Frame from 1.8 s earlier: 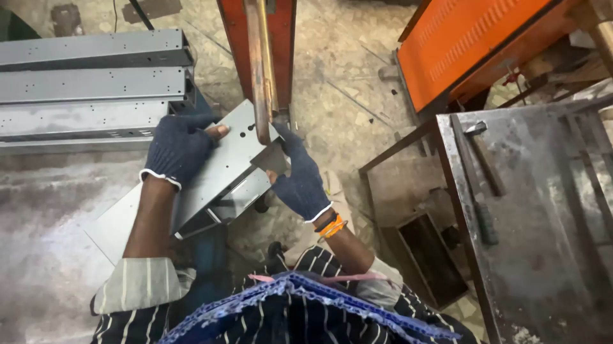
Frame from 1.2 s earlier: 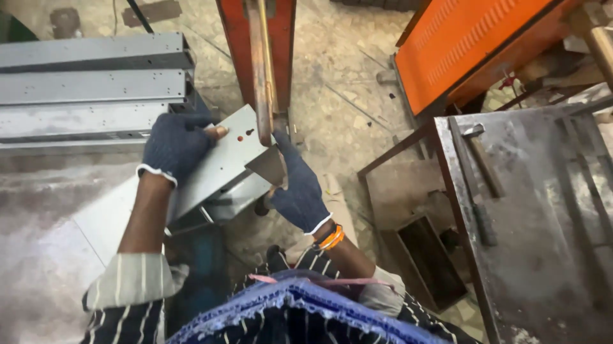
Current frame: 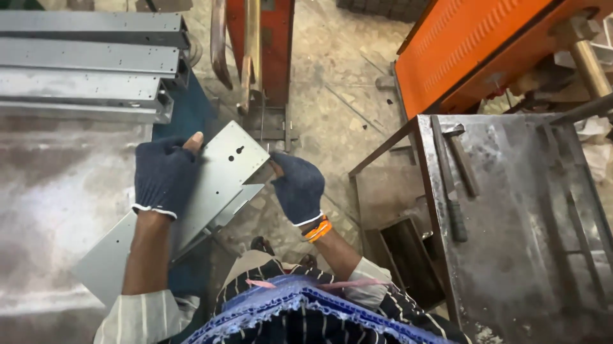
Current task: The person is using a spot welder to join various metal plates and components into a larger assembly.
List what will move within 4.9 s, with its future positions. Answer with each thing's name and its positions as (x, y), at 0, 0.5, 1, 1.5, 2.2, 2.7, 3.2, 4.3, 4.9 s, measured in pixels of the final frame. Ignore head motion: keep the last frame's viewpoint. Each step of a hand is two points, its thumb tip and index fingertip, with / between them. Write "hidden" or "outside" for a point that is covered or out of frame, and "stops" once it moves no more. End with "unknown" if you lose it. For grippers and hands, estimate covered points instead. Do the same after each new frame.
grey sheet-metal frame assembly: (196, 208) (242, 241) (319, 242) (388, 226) (505, 238) (576, 231) (611, 225) (612, 208) (612, 208)
small flat metal strip: hidden (296, 172) (382, 199) (383, 106) (428, 147) (491, 171) (502, 176) (476, 170) (360, 149)
left hand: (200, 137)/(194, 147) (289, 190)/(290, 166) (376, 210)/(364, 215) (380, 123)/(382, 132) (434, 153)/(417, 163) (498, 185)/(475, 191) (507, 188)/(490, 195) (484, 182)/(465, 189) (363, 150)/(366, 156)
right hand: (278, 169)/(273, 155) (348, 181)/(346, 170) (391, 279)/(388, 256) (401, 247)/(425, 247) (529, 192)/(545, 222) (585, 167)/(603, 183) (604, 170)/outside (560, 167)/(596, 151) (377, 143)/(373, 144)

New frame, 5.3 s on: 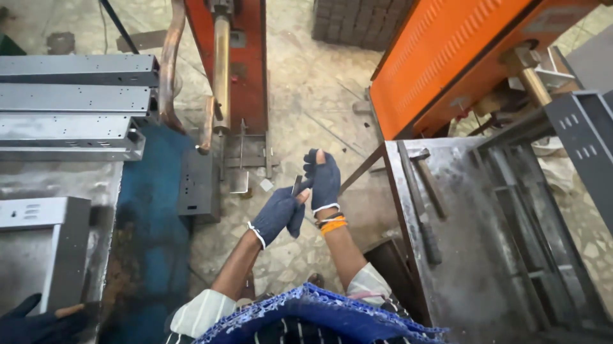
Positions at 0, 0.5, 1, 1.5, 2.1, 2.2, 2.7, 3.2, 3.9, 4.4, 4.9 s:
grey sheet-metal frame assembly: (34, 263) (34, 263) (34, 263) outside outside outside (109, 243) (265, 229) (313, 247) (250, 232) (223, 226)
small flat metal strip: (297, 186) (292, 190) hidden hidden hidden hidden hidden hidden (267, 228) (209, 241) (197, 224)
left hand: (305, 191)/(314, 189) (294, 203)/(304, 171) (208, 200)/(216, 188) (49, 235)/(43, 231) (90, 243)/(74, 247) (99, 232)/(94, 238) (241, 194)/(238, 197) (307, 192)/(301, 198) (275, 227)/(285, 232) (218, 242)/(235, 240) (204, 223)/(226, 224)
right hand: (323, 153)/(313, 152) (279, 178)/(269, 172) (212, 188)/(214, 201) (150, 212)/(159, 213) (181, 218)/(186, 223) (193, 217)/(196, 223) (251, 197)/(258, 188) (325, 185)/(312, 183) (300, 201)/(287, 199) (229, 182)/(222, 182) (223, 164)/(227, 167)

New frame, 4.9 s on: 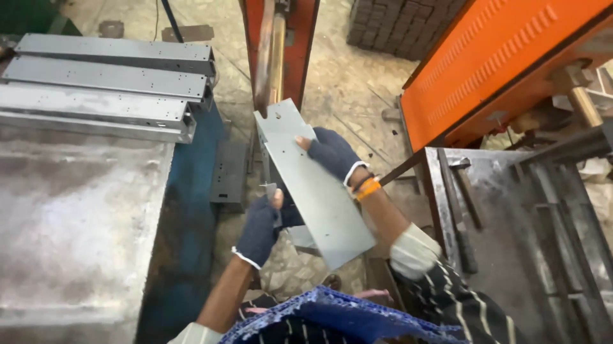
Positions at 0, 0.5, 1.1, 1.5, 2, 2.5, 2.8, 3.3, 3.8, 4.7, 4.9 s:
grey sheet-metal frame assembly: (308, 191) (268, 175) (308, 155) (312, 157) (295, 163) (284, 153) (281, 149) (280, 155) (293, 157) (320, 169) (320, 166)
small flat metal strip: (271, 192) (268, 182) (255, 114) (269, 120) (268, 125) (267, 126) (266, 127) (266, 131) (257, 114) (258, 119) (260, 120)
left hand: (279, 191)/(296, 196) (271, 186)/(284, 195) (251, 119)/(252, 112) (274, 124)/(270, 107) (277, 125)/(267, 110) (275, 126)/(266, 110) (276, 124)/(269, 108) (273, 126)/(253, 85) (263, 117)/(263, 98) (265, 119)/(264, 110) (265, 122)/(264, 114)
right hand: (299, 139)/(296, 144) (272, 172)/(298, 123) (292, 170)/(303, 117) (291, 175)/(301, 119) (280, 166)/(299, 116) (276, 161)/(296, 114) (278, 165)/(296, 114) (279, 168)/(292, 113) (280, 164)/(297, 112) (291, 164)/(299, 113) (289, 164)/(299, 115)

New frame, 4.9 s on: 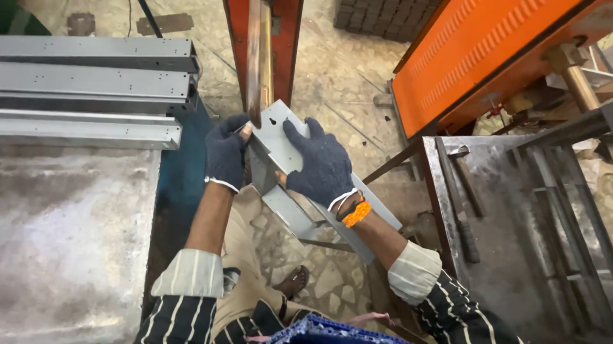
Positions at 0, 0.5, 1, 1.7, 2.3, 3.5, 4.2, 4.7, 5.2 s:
grey sheet-metal frame assembly: (316, 186) (312, 183) (309, 185) (307, 187) (308, 187) (312, 182) (305, 180) (322, 179) (333, 165)
left hand: (249, 128)/(247, 119) (248, 131)/(250, 121) (248, 129)/(255, 117) (250, 131)/(254, 120) (276, 155)/(248, 124) (273, 143)/(247, 125) (268, 135)/(239, 115) (282, 164)/(255, 129) (292, 155)/(255, 132)
right hand: (280, 177)/(286, 122) (282, 179)/(281, 123) (280, 182)/(280, 124) (280, 187)/(280, 126) (278, 183)/(282, 126) (280, 180)/(280, 122) (270, 174)/(274, 118) (294, 177)/(293, 123) (304, 168)/(293, 124)

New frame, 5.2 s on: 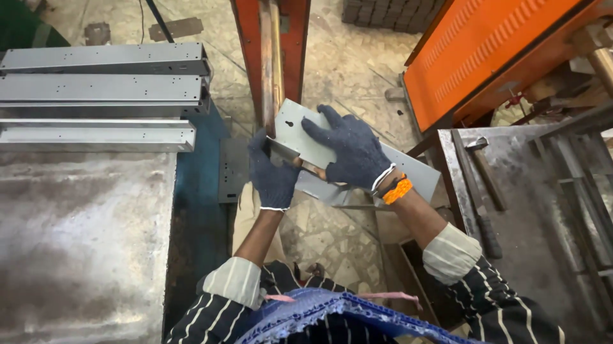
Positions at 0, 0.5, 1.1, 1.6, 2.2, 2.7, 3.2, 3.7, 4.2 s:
grey sheet-metal frame assembly: (345, 164) (340, 169) (299, 204) (300, 211) (310, 214) (298, 214) (287, 206) (277, 210) (300, 217)
small flat metal strip: hidden hidden hidden hidden hidden (236, 169) (219, 159) (281, 158) (296, 184)
left hand: (303, 154)/(265, 132) (298, 160)/(263, 133) (283, 172)/(261, 133) (282, 175)/(262, 140) (252, 177)/(256, 152) (222, 180)/(238, 187) (208, 173)/(220, 182) (285, 175)/(284, 185) (298, 193)/(296, 184)
right hand: (315, 168)/(303, 124) (311, 176)/(302, 130) (288, 201)/(301, 139) (280, 199)/(322, 137) (283, 208)/(306, 137) (289, 228)/(315, 152) (358, 230)/(396, 132) (340, 200)/(343, 175) (312, 215)/(319, 203)

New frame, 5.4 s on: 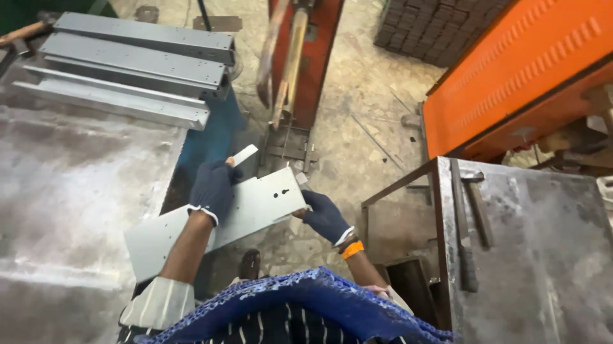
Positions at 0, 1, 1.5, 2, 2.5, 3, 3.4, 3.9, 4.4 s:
grey sheet-metal frame assembly: (220, 222) (232, 164) (230, 167) (232, 170) (237, 176) (244, 170) (242, 168) (239, 167) (227, 163)
small flat metal strip: (244, 155) (226, 95) (249, 148) (273, 132) (288, 96) hidden hidden hidden hidden
left hand: (230, 159)/(237, 176) (216, 110)/(222, 121) (232, 146)/(237, 145) (245, 135)/(233, 108) (249, 134)/(242, 117) (252, 129)/(241, 122) (249, 124)/(234, 115) (254, 126)/(243, 123) (242, 118)/(236, 120)
right hand: (293, 214)/(291, 193) (264, 134)/(293, 103) (264, 149)/(270, 130) (277, 140)/(281, 139) (293, 110)/(290, 103) (281, 129)/(283, 98) (279, 136)/(287, 98) (292, 108)/(285, 96) (286, 106)/(280, 93)

